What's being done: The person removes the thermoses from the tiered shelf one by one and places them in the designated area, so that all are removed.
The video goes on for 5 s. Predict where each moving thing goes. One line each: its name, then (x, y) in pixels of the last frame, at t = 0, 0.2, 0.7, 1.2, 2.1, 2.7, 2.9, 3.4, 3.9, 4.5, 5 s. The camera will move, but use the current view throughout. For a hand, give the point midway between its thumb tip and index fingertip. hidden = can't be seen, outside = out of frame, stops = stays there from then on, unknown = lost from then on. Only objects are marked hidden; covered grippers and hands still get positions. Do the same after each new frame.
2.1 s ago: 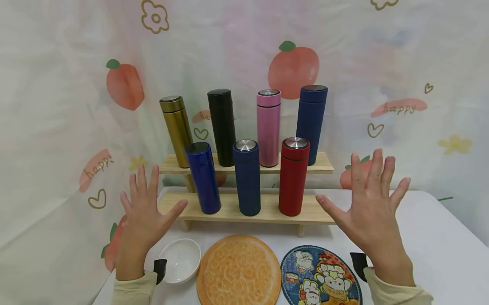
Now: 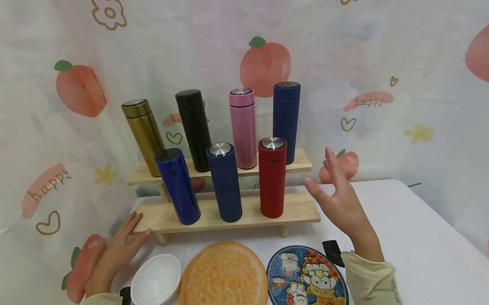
red thermos: (272, 178) (272, 178) (272, 178) (272, 178) (272, 178) (273, 178) (273, 179) (277, 180) (306, 169) (347, 163) (349, 168)
right hand: (324, 164) (314, 165) (297, 169) (289, 169) (282, 177) (281, 179) (281, 179) (287, 178) (314, 169) (352, 164) (355, 167)

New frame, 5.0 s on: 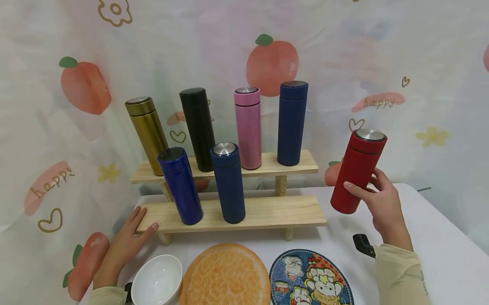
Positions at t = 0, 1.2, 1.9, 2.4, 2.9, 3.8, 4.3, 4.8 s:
red thermos: (357, 171) (336, 184) (335, 181) (332, 175) stops
right hand: (363, 170) (344, 182) (342, 183) (340, 178) (340, 181) (349, 174) (343, 151) (274, 165)

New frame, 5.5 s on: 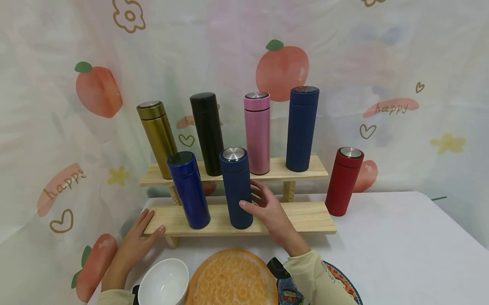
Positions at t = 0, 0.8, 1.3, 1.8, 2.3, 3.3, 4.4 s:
matte navy thermos with silver top: (238, 188) (237, 188) (240, 189) (273, 172) (310, 159) (394, 151) (395, 179)
right hand: (254, 191) (249, 195) (252, 194) (282, 179) (316, 167) (394, 160) (397, 183)

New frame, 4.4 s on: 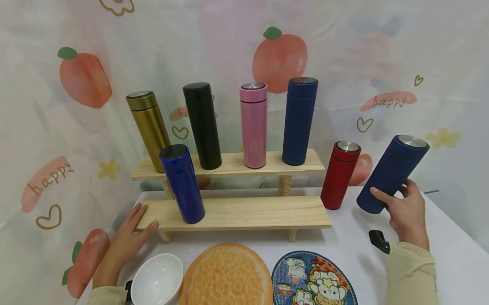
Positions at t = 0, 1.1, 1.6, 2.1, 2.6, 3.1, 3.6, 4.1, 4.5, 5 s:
matte navy thermos with silver top: (391, 175) (372, 181) (368, 175) (366, 173) stops
right hand: (393, 178) (378, 187) (375, 181) (373, 183) (376, 187) (398, 163) (405, 132) (319, 144) (270, 153) (227, 163)

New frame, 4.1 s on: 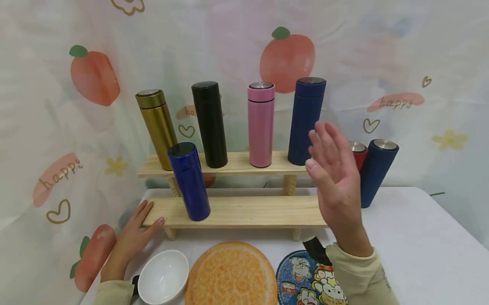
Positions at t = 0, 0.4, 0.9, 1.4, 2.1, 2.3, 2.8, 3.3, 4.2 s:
glossy royal blue thermos: (190, 182) (190, 182) (190, 182) (190, 182) (190, 181) (189, 181) (189, 183) (198, 183) (255, 180)
right hand: (328, 143) (278, 152) (234, 161) (217, 177) (206, 191) (204, 192) (205, 195) (212, 195) (265, 193)

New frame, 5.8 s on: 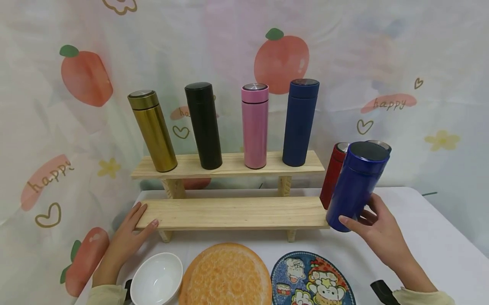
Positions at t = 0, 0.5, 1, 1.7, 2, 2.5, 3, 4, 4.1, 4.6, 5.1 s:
glossy royal blue thermos: (355, 186) (392, 195) (412, 194) (408, 189) (401, 183) (394, 175) stops
right hand: (357, 201) (392, 207) (413, 204) (409, 199) (405, 194) (400, 187) (397, 187) (446, 128) (431, 122) (341, 122) (312, 129)

